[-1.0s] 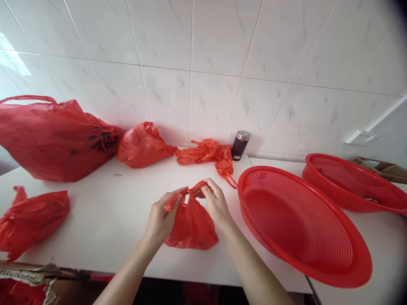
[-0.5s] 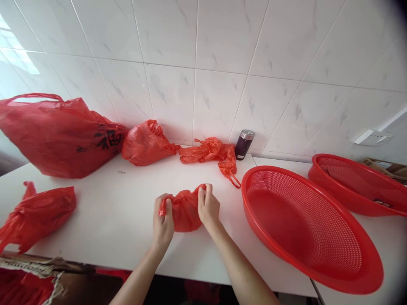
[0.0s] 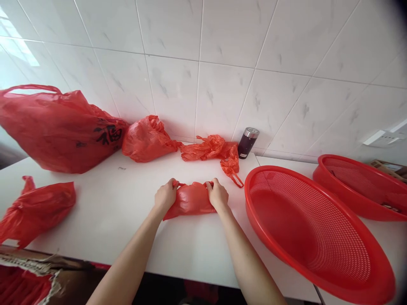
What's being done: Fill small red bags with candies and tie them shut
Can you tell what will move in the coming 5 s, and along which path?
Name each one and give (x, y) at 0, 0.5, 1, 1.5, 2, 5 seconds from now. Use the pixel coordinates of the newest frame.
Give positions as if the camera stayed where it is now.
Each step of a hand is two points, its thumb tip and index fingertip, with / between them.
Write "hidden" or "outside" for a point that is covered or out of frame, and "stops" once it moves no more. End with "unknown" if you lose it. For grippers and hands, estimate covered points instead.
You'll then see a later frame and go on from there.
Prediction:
small red plastic bag: (191, 200) (193, 196) (193, 196) (194, 197) (183, 196) hidden
left hand: (177, 183)/(178, 187) (176, 183)/(177, 185) (170, 184)/(171, 181) (166, 168)/(167, 163) (177, 183)/(175, 182) (261, 225)/(260, 230)
right hand: (209, 183)/(210, 186) (211, 181)/(211, 184) (220, 180)/(218, 182) (222, 177)/(220, 181) (225, 177)/(224, 178) unknown

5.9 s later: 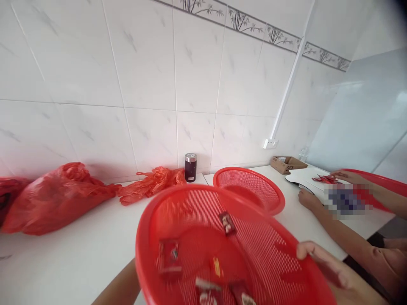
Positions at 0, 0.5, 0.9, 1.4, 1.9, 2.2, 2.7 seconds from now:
small red plastic bag: (173, 203) (166, 218) (157, 249) (138, 283) (144, 293) (142, 267) (132, 285)
red plastic colander basket: (257, 178) (238, 193) (220, 207) stops

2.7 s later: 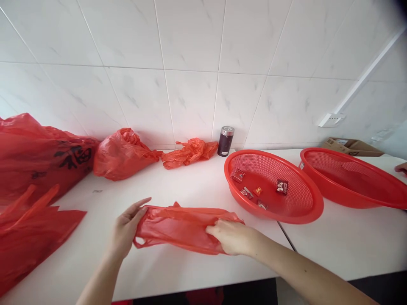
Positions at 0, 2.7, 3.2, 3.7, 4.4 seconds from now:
small red plastic bag: (184, 229) (216, 235) (223, 238) stops
handful of wrapped candies: (249, 191) (262, 193) (208, 224) (215, 222) (215, 222)
dark red wrapped candy: (282, 186) (282, 186) (282, 186) (282, 186) (241, 186)
left hand: (153, 206)/(154, 198) (192, 232)/(182, 216) (203, 231)/(188, 207) (194, 231)/(189, 209) (187, 231)/(187, 226)
right hand: (219, 245)/(210, 241) (264, 200)/(262, 193) (212, 226)/(212, 217) (240, 194)/(231, 190) (242, 192)/(239, 188)

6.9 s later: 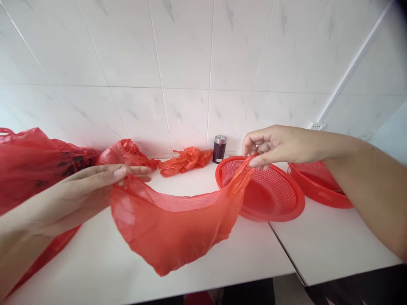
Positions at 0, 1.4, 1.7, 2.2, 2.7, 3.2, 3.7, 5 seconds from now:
small red plastic bag: (178, 227) (184, 217) (174, 225) (172, 209) (181, 208) (181, 209) (180, 210) hidden
left hand: (132, 166)/(143, 170) (167, 189)/(179, 184) (166, 195)/(174, 193) (158, 196)/(166, 197) (167, 198)/(171, 197) (164, 198)/(167, 197) (155, 200)/(159, 206) unknown
right hand: (252, 166)/(249, 164) (180, 182)/(173, 183) (182, 185)/(188, 189) (185, 190)/(188, 191) (196, 193)/(198, 196) (197, 193)/(200, 196) (193, 192)/(203, 194) (198, 192)/(201, 189)

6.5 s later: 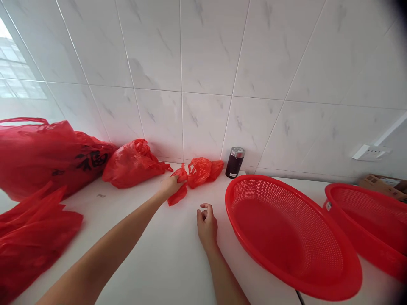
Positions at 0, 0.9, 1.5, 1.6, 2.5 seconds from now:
small red plastic bag: (179, 184) (187, 217) (161, 226) (158, 242) (175, 245)
left hand: (183, 181)/(181, 178) (179, 212)/(182, 213) (143, 220)/(148, 219) (149, 227)/(155, 228) (168, 242)/(178, 233)
right hand: (199, 211)/(200, 209) (185, 221)/(191, 216) (169, 237)/(164, 233) (168, 240)/(162, 232) (182, 267)/(178, 247)

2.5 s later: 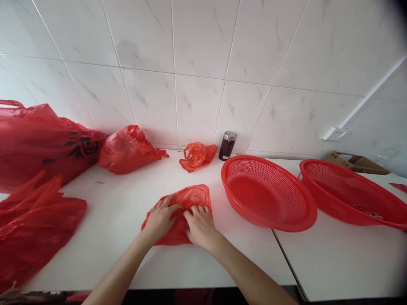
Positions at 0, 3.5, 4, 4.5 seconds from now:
red wrapped candies: hidden (273, 193) (263, 200) (262, 186)
right hand: (189, 228)/(184, 215) (269, 216)/(265, 203) (261, 221)/(257, 206) (256, 192)/(256, 189)

